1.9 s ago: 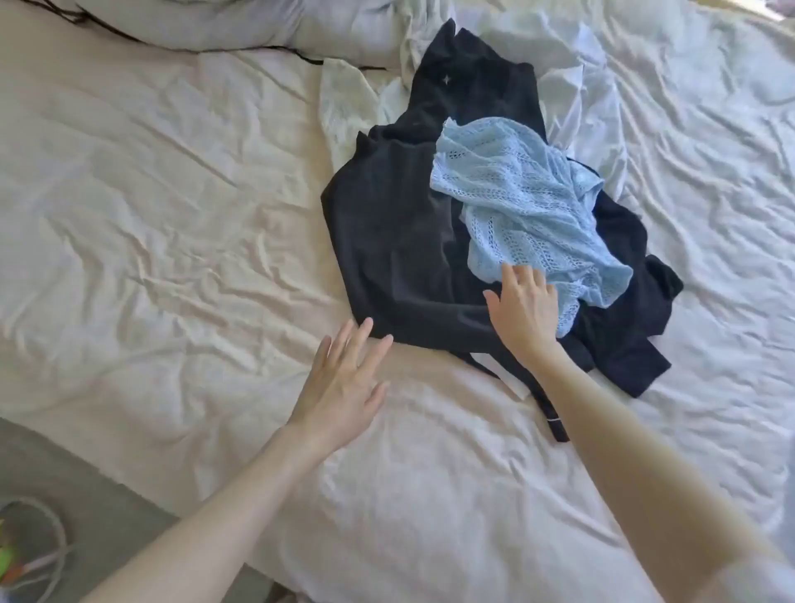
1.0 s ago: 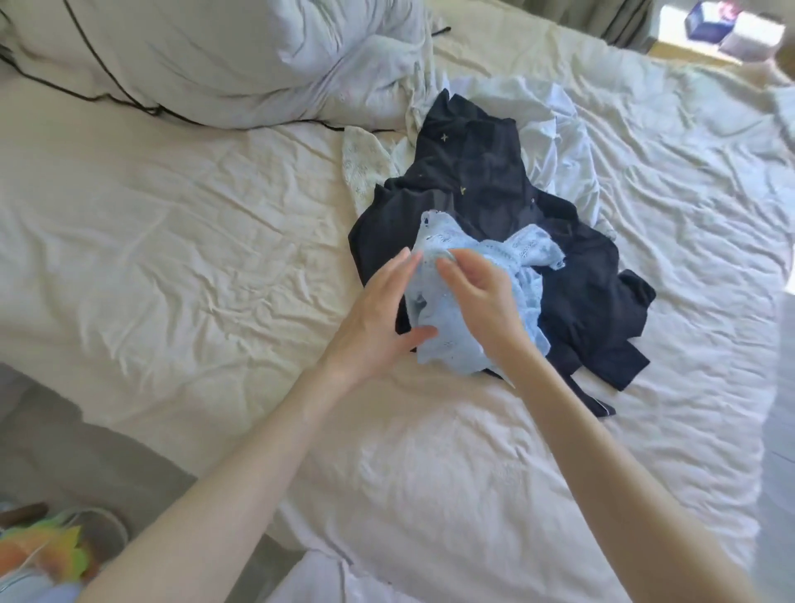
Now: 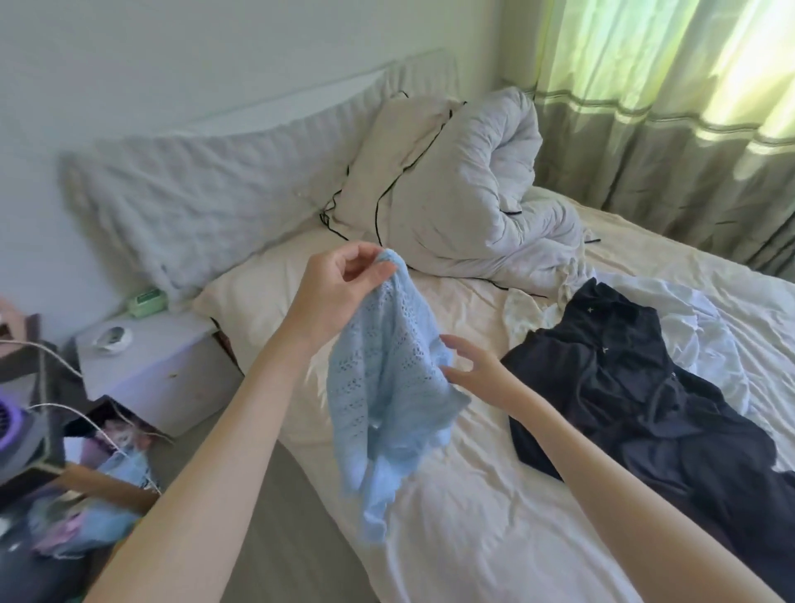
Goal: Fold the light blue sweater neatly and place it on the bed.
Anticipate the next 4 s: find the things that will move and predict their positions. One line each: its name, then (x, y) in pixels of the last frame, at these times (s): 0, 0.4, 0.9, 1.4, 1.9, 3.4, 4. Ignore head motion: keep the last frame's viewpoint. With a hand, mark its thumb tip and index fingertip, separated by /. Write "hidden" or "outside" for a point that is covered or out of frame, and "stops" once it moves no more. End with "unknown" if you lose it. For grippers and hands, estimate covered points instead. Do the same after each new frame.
light blue knit sweater: (389, 379) (383, 410) (375, 493) (344, 458) (310, 438) (353, 401) (364, 316)
left hand: (394, 264)/(397, 259) (345, 298)/(344, 287) (392, 374)/(384, 365) (330, 343)/(331, 331) (277, 328)/(278, 312) (226, 254)/(231, 248) (146, 195)/(160, 186)
right hand: (432, 368)/(438, 335) (444, 355)/(438, 366) (382, 341)/(375, 341) (381, 395)/(374, 371) (334, 363)/(329, 369) (456, 276)/(456, 284) (421, 181)/(423, 176)

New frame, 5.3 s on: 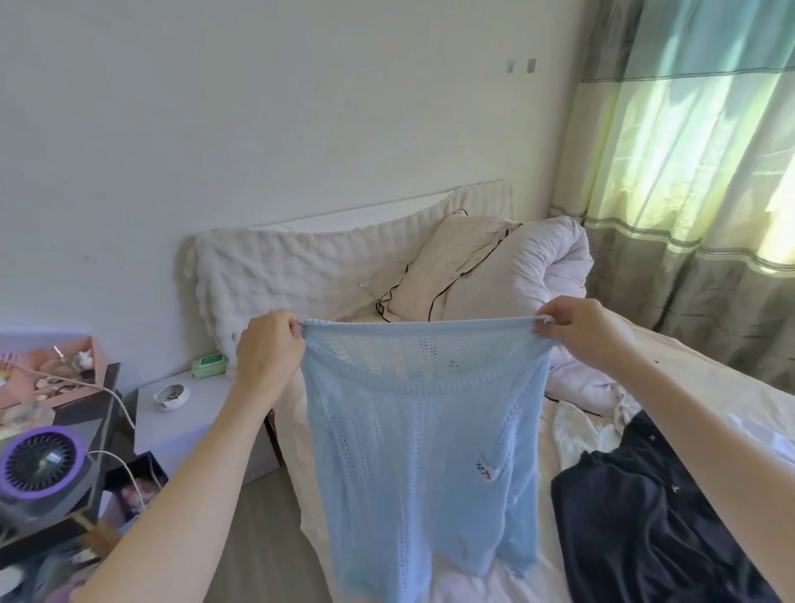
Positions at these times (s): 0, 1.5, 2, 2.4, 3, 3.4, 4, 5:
light blue knit sweater: (425, 454) (416, 465) (423, 483) (428, 523) (434, 556) outside outside (433, 501)
left hand: (287, 325)/(289, 337) (304, 334)/(307, 336) (302, 358)/(300, 363) (327, 427)/(332, 417) (293, 452)/(279, 479) (229, 512)/(231, 522) (233, 390)/(227, 390) (390, 383)/(382, 386)
right hand: (535, 326)/(534, 322) (542, 357)/(554, 364) (547, 374)/(548, 390) (564, 418)/(552, 415) (568, 433)/(582, 455) (650, 536)/(666, 556) (661, 423)/(672, 421) (482, 400)/(486, 406)

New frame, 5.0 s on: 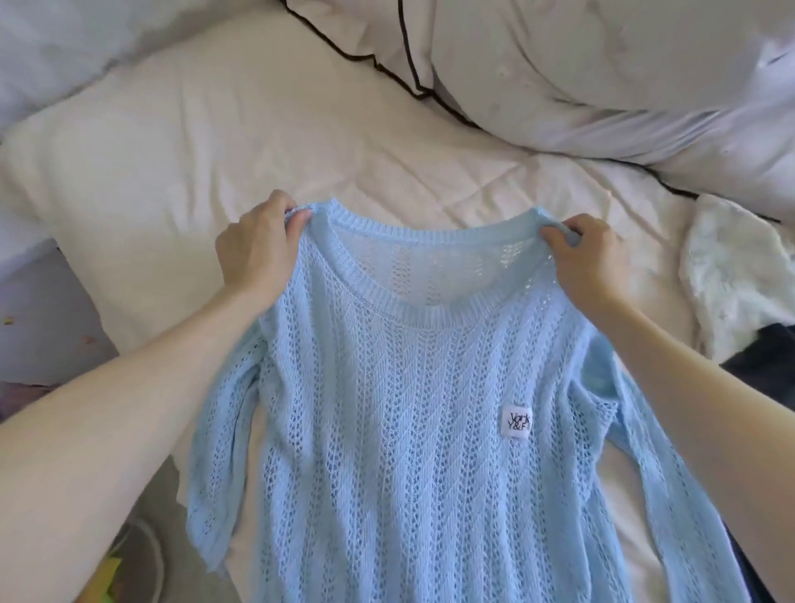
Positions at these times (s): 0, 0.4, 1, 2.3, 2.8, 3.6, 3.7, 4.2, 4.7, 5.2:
light blue knit sweater: (429, 454) (426, 460) (416, 500) (417, 512) (417, 512) (442, 508) (440, 502) (438, 514) (403, 464) (410, 483)
left hand: (300, 201)/(281, 209) (297, 286)/(284, 260) (229, 446)/(225, 475) outside outside outside outside outside outside/(385, 572) (534, 363)/(529, 368)
right hand: (551, 223)/(557, 235) (487, 309)/(507, 280) (380, 574)/(399, 516) outside outside outside outside outside (623, 590)/(604, 588) (601, 437)/(594, 442)

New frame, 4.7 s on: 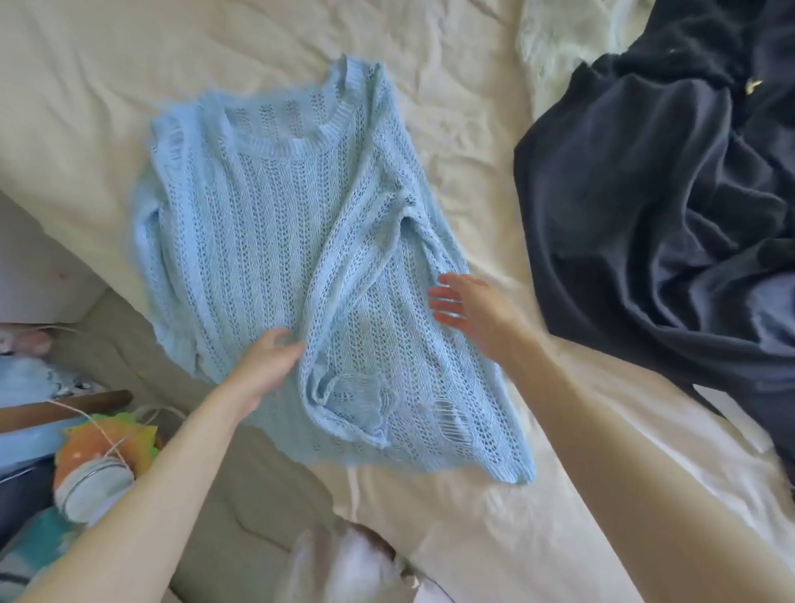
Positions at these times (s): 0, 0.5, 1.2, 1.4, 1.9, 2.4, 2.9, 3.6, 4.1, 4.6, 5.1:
light blue knit sweater: (317, 274) (325, 286) (324, 273) (321, 267) (316, 264) (320, 263) (320, 271) (327, 280) (327, 280) (297, 261) (201, 261)
left hand: (308, 337)/(295, 325) (384, 151)/(385, 160) (428, 133)/(414, 127) (417, 186)/(406, 190) (376, 259)/(358, 268) (351, 326)/(336, 340) (290, 382)/(279, 392) (229, 418)/(235, 412) (130, 293)/(125, 279) (120, 275)/(119, 279) (54, 204)/(50, 201)
right hand: (442, 278)/(433, 283) (441, 195)/(430, 196) (470, 188)/(466, 199) (435, 221)/(437, 230) (406, 283)/(412, 288) (394, 304)/(402, 317) (335, 378)/(336, 381) (322, 388)/(342, 361) (204, 312)/(208, 266) (211, 317)/(220, 267) (217, 274)/(217, 274)

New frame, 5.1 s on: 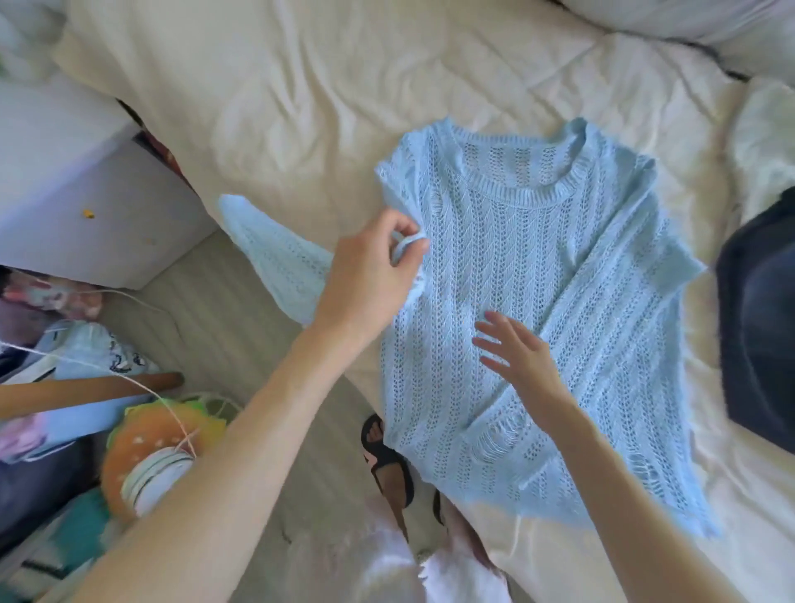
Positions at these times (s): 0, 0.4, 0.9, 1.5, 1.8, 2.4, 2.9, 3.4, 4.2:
light blue knit sweater: (534, 317) (560, 329) (575, 324) (563, 318) (562, 315) (560, 323) (546, 316) (527, 290) (511, 289)
left hand: (422, 237)/(417, 233) (497, 365)/(483, 340) (504, 319)/(510, 327) (563, 429)/(571, 400) (559, 411)/(566, 404) (509, 402)/(518, 394) (429, 331)/(429, 299) (412, 291)/(417, 287) (382, 255)/(376, 260)
right hand: (489, 318)/(476, 314) (585, 393)/(583, 378) (620, 394)/(603, 380) (682, 412)/(673, 429) (693, 442)/(701, 433) (669, 403)/(673, 383) (522, 255)/(515, 251) (452, 179)/(463, 181) (426, 172)/(426, 178)

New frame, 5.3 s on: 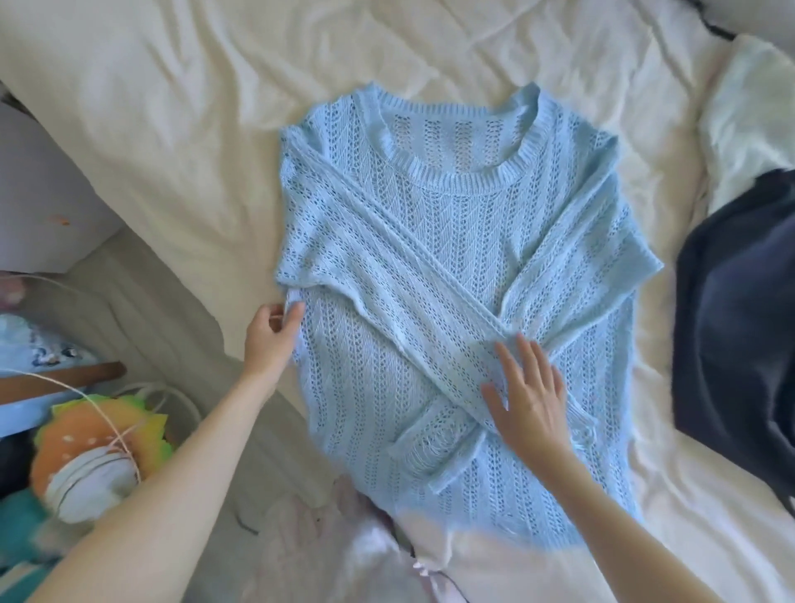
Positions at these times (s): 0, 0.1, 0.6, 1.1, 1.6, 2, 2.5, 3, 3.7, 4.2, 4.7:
light blue knit sweater: (460, 311) (461, 313) (464, 333) (488, 366) (479, 351) (479, 351) (467, 349) (471, 374) (490, 401) (529, 428) (487, 249)
left hand: (300, 302)/(294, 311) (310, 337)/(304, 348) (351, 479)/(341, 464) (479, 474)/(500, 435) (439, 506)/(454, 468) (347, 446)/(334, 406) (341, 463)/(334, 468) (307, 530)/(305, 523) (299, 589)/(303, 572) (261, 537)/(265, 543) (228, 175)/(227, 152)
right hand: (485, 382)/(499, 341) (484, 407)/(490, 367) (533, 481)/(538, 444) (632, 460)/(627, 443) (543, 459)/(545, 419) (481, 461)/(482, 413) (470, 501)/(468, 454) (596, 546)/(610, 522) (648, 549)/(647, 540) (782, 505)/(787, 514) (755, 197)/(754, 173)

